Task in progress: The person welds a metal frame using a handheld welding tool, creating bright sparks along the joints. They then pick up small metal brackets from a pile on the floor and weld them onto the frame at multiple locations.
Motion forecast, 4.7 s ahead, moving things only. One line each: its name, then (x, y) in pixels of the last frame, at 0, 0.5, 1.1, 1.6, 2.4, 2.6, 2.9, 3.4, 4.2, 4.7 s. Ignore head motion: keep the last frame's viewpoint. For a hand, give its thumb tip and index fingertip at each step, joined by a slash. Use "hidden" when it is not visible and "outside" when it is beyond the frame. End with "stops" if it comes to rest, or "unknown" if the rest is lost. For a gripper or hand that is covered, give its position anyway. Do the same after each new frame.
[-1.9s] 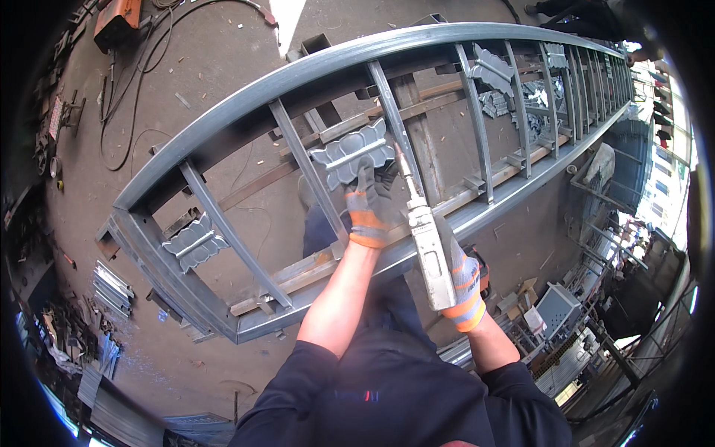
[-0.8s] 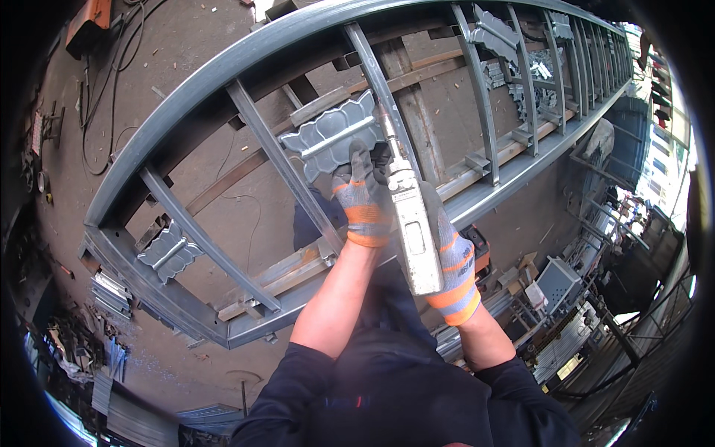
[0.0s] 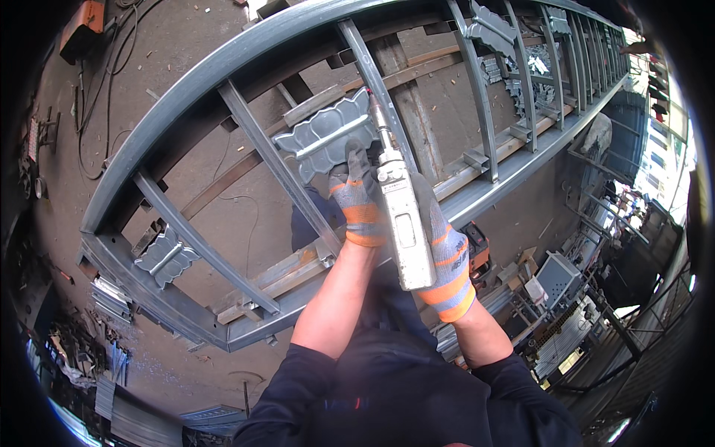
handheld welding gun: (403, 217) (401, 216) (400, 215) (401, 216) (418, 255) (416, 256) (414, 254) stops
left hand: (358, 150)/(367, 151) (355, 150)/(365, 152) (354, 152)/(359, 148) (355, 147)/(368, 155) (350, 142)/(362, 142) (347, 142)/(362, 142) (340, 160)/(344, 145) (371, 211)/(392, 192) (379, 213)/(393, 196) (382, 212)/(396, 195)
right hand: (403, 246)/(406, 205) (398, 248)/(399, 210) (396, 248)/(399, 211) (397, 248)/(398, 212) (406, 282)/(410, 245) (409, 276)/(417, 236) (407, 277)/(413, 240) (401, 277)/(414, 229) stops

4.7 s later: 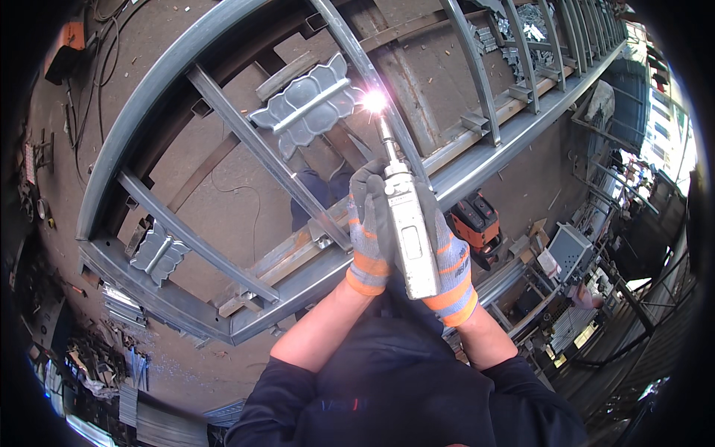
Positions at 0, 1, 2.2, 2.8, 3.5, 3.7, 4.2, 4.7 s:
handheld welding gun: (408, 229) (372, 203) (366, 199) (366, 199) (397, 207) (423, 216) (406, 219) (406, 214)
left hand: (373, 184)/(390, 165) (282, 165)/(287, 159) (283, 170)/(288, 160) (295, 171)/(290, 160) (266, 165)/(289, 160) (274, 169)/(294, 161) (347, 221)/(282, 194) (266, 253)/(258, 211)
right hand: (400, 253)/(411, 200) (391, 237)/(363, 184) (387, 233)/(356, 181) (387, 235)/(363, 193) (408, 243)/(385, 185) (427, 258)/(401, 201) (412, 247)/(385, 189) (411, 242)/(383, 185)

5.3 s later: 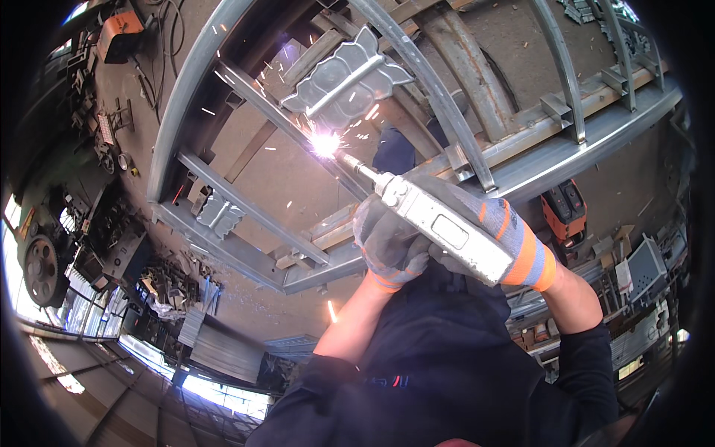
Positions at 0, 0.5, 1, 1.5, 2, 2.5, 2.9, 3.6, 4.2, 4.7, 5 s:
handheld welding gun: (439, 223) (439, 225) (438, 228) (436, 227) (437, 230) (594, 277) (682, 228) hidden (679, 142) (655, 98) (649, 101)
leaf-patterned metal plate: hidden hidden hidden hidden hidden hidden outside (559, 8) outside outside outside
left hand: (431, 241)/(410, 207) (434, 245)/(406, 204) (435, 240)/(411, 214) (428, 239)/(410, 207) (429, 249)/(407, 209) (449, 193)/(441, 161) outside (542, 13)/(544, 16) (532, 21)/(521, 12) (549, 37)/(555, 28) (535, 58)/(552, 58)
right hand: (445, 252)/(417, 185) (441, 259)/(420, 193) (445, 257)/(422, 190) (442, 258)/(422, 195) (446, 264)/(428, 204) (577, 299)/(597, 242) (666, 253)/(678, 216) unknown

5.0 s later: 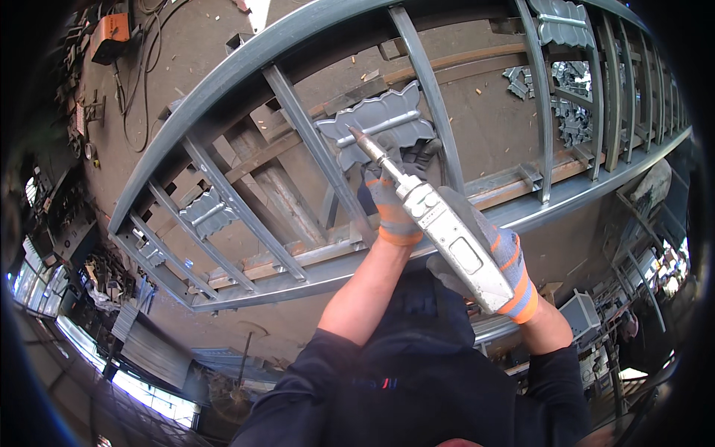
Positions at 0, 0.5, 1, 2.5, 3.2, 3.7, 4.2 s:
handheld welding gun: (452, 240) (448, 233) (427, 217) (422, 222) stops
left hand: (383, 172)/(400, 173) (380, 171)/(401, 170) (378, 172)/(404, 167) (403, 177)/(429, 171) (408, 178)/(431, 170) (410, 178)/(431, 168) (404, 173)/(423, 157)
right hand: (446, 276)/(437, 229) (443, 274)/(434, 218) (430, 254)/(413, 198) (428, 260)/(413, 210) (424, 265)/(409, 205) (422, 262)/(410, 201) (426, 263)/(412, 206)

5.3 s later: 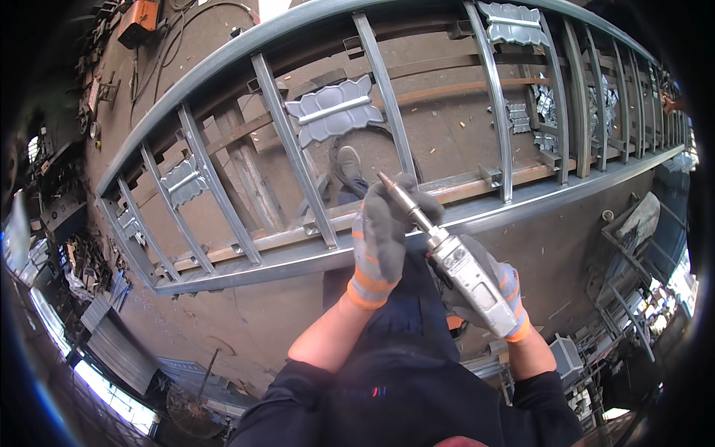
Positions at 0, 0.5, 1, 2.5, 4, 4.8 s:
handheld welding gun: (469, 279) (433, 262) (432, 253) (388, 199) (369, 193) (385, 220)
left hand: (371, 200)/(404, 184) (340, 197)/(357, 172) (297, 179)/(295, 159) (382, 142)/(388, 127) (373, 128)/(385, 125) (374, 166)/(390, 166)
right hand: (446, 302)/(451, 253) (412, 288)/(410, 243) (405, 277)/(414, 229) (372, 227)/(384, 192) (351, 212)/(361, 182) (377, 252)/(398, 223)

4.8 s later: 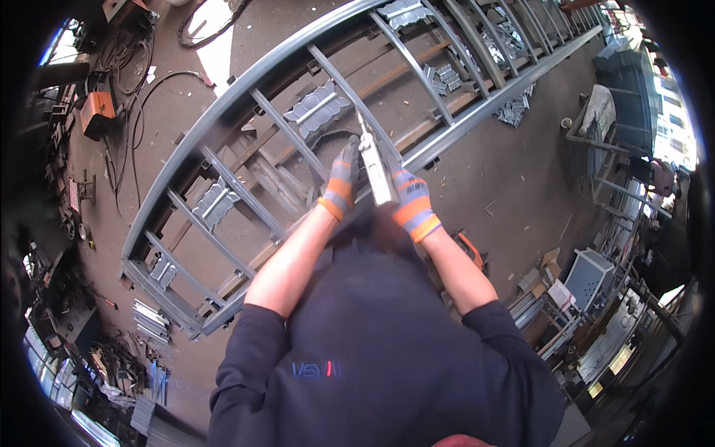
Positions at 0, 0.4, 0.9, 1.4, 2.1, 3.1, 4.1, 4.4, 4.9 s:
handheld welding gun: (375, 171) (371, 166) (369, 169) (371, 171) (370, 170) (371, 176) (370, 157) stops
left hand: (353, 141)/(363, 139) (352, 166)/(356, 151) (352, 170)/(358, 162) unknown
right hand: (380, 196)/(385, 169) (373, 191)/(381, 171) (365, 191)/(377, 173) (364, 191)/(377, 173) (365, 192)/(376, 163) (374, 196)/(363, 158) (372, 183)/(355, 148) (371, 183)/(356, 150) (372, 183)/(359, 154)

